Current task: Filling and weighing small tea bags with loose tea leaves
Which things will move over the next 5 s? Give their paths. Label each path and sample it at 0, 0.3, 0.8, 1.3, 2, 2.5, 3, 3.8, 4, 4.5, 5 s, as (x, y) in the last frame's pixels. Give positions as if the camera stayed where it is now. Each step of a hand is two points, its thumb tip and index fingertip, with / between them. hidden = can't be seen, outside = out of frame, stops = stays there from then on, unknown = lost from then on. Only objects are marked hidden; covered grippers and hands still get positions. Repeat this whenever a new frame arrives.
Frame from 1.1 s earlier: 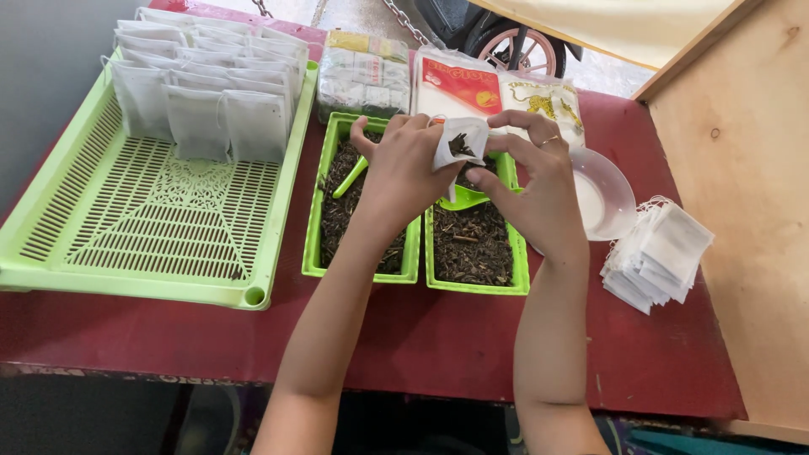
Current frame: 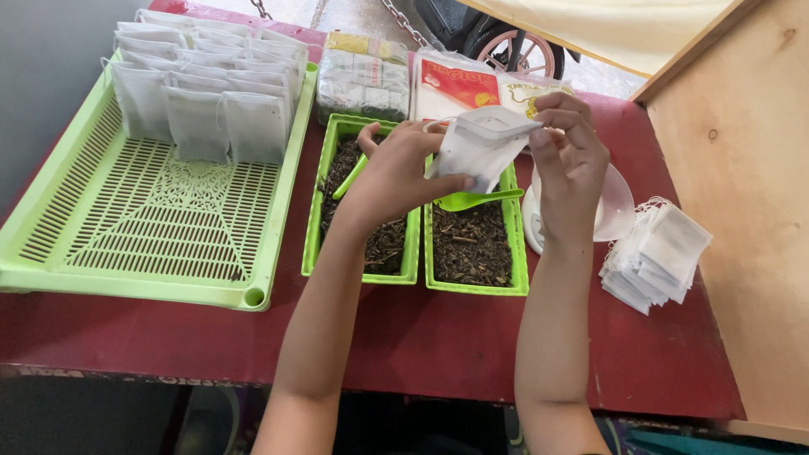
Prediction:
white tea bag with tea leaves: (483, 148) (482, 159) (484, 165) (489, 159) (488, 136) (481, 136) (473, 130) (468, 139) (470, 139) (547, 130) (614, 150)
left hand: (470, 184)/(457, 167) (477, 199)/(465, 173) (463, 198)/(455, 180) (465, 199)/(452, 187) (466, 188)/(461, 173) (461, 177)/(445, 172) (451, 152)/(448, 151) (431, 140)/(430, 143) (432, 136)/(435, 137) (514, 121)/(513, 125) (580, 138)/(586, 145)
right hand: (536, 128)/(531, 120) (509, 145)/(501, 138) (513, 152)/(524, 135) (517, 144)/(516, 143) (475, 158)/(478, 145) (467, 156)/(469, 140) (465, 150)/(470, 136) (494, 142)/(498, 138) (498, 141)/(503, 137) (569, 133)/(574, 132) (635, 159)/(639, 158)

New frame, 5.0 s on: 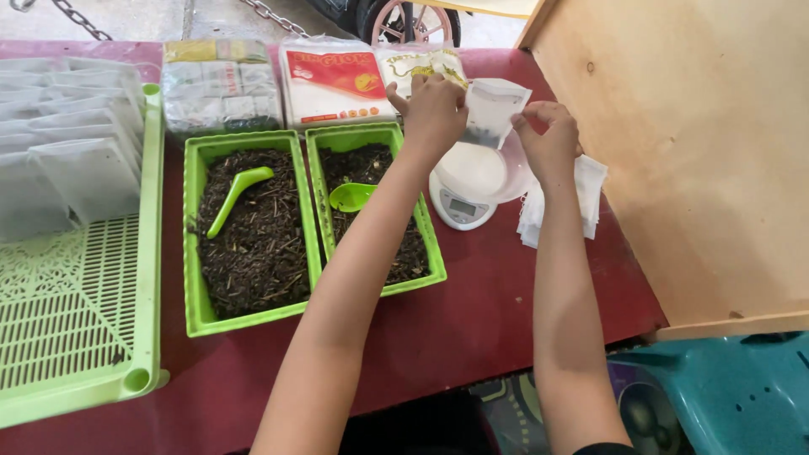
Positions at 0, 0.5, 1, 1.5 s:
left hand: (457, 107)/(466, 113) (452, 119)/(450, 109) (430, 111)/(429, 97) (464, 111)/(452, 101)
right hand: (514, 117)/(519, 115) (517, 133)/(518, 127) (551, 141)/(544, 139) (529, 130)/(532, 115)

